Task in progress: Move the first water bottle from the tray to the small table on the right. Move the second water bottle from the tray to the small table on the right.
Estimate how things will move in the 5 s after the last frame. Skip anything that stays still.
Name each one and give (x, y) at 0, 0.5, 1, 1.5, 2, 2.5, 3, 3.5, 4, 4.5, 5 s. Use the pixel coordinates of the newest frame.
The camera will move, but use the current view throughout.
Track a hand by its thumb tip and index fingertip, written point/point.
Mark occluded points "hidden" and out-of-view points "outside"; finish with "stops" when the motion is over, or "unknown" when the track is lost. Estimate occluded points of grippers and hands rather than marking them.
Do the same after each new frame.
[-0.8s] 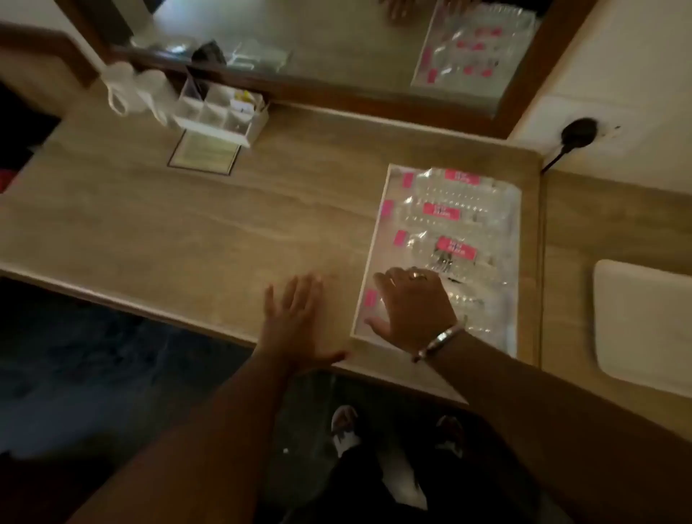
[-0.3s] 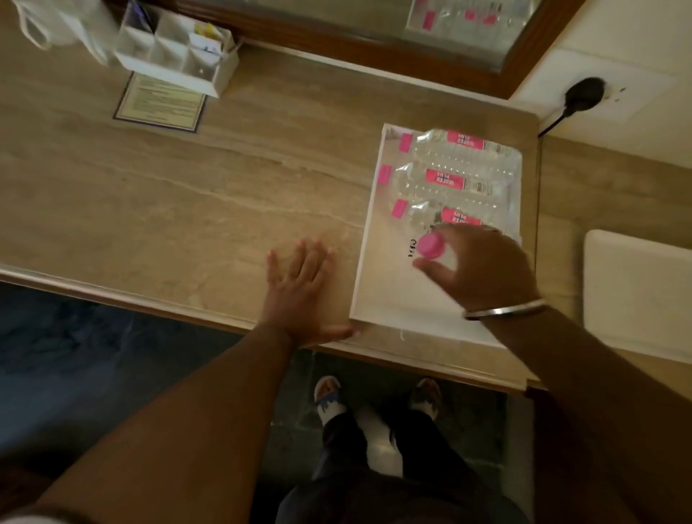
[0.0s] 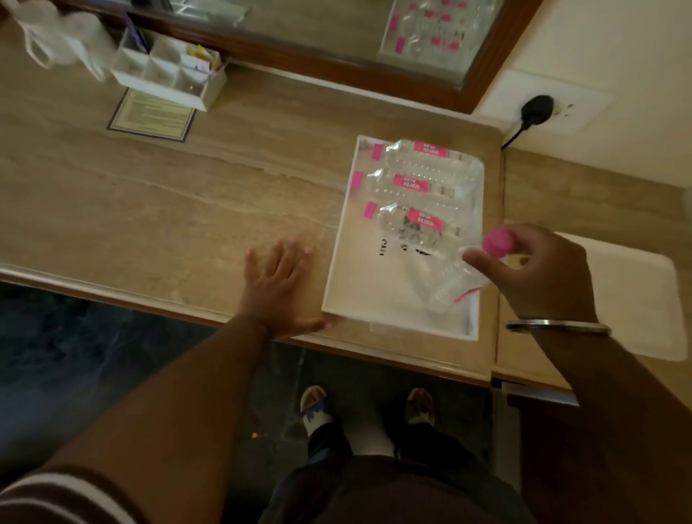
clear water bottle with pink cap: (463, 276) (631, 289) (649, 266) (626, 263) stops
clear water bottle with pink cap: (418, 225) (418, 225) (418, 225) (418, 225) (418, 225) (418, 225) (418, 225) (422, 231) (471, 220) (622, 289) outside
left hand: (332, 321)/(307, 246) (510, 347)/(471, 266) (582, 362)/(521, 291) (575, 357)/(523, 290) (573, 358)/(529, 288) (577, 347)/(534, 262) (338, 320)/(312, 238) (331, 322)/(312, 246) (335, 323)/(314, 240) (507, 361)/(481, 269) (587, 371)/(543, 281)
right hand: (464, 253)/(486, 238) (685, 275)/outside outside (675, 238)/outside (686, 236)/outside (643, 268)/(683, 211) (376, 256)/(396, 192) (374, 228)/(384, 211) (456, 191)/(484, 187) (661, 256)/(678, 251) outside

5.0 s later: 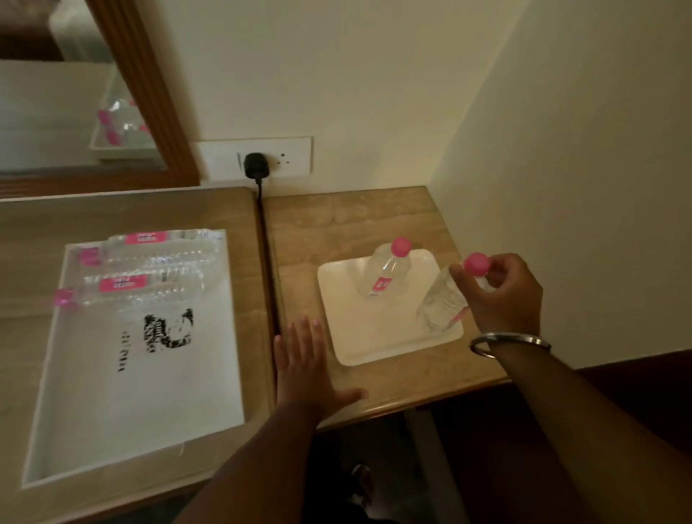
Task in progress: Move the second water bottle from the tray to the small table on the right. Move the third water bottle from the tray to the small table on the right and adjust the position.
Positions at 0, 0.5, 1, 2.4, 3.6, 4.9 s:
clear water bottle with pink cap: (450, 295) (426, 265) (429, 261) hidden (430, 259) (430, 259)
clear water bottle with pink cap: (134, 288) (134, 288) (134, 288) (139, 296) (408, 325) (427, 315)
left hand: (370, 396)/(313, 321) (375, 391)/(321, 331) (375, 388)/(319, 322) (33, 493)/(30, 397) (351, 419)/(311, 333) (399, 266)/(368, 221)
right hand: (451, 268)/(478, 265) (425, 241)/(449, 242) (433, 243)/(454, 237) (80, 326)/(86, 295) (388, 298)/(430, 295) (452, 245)/(463, 214)

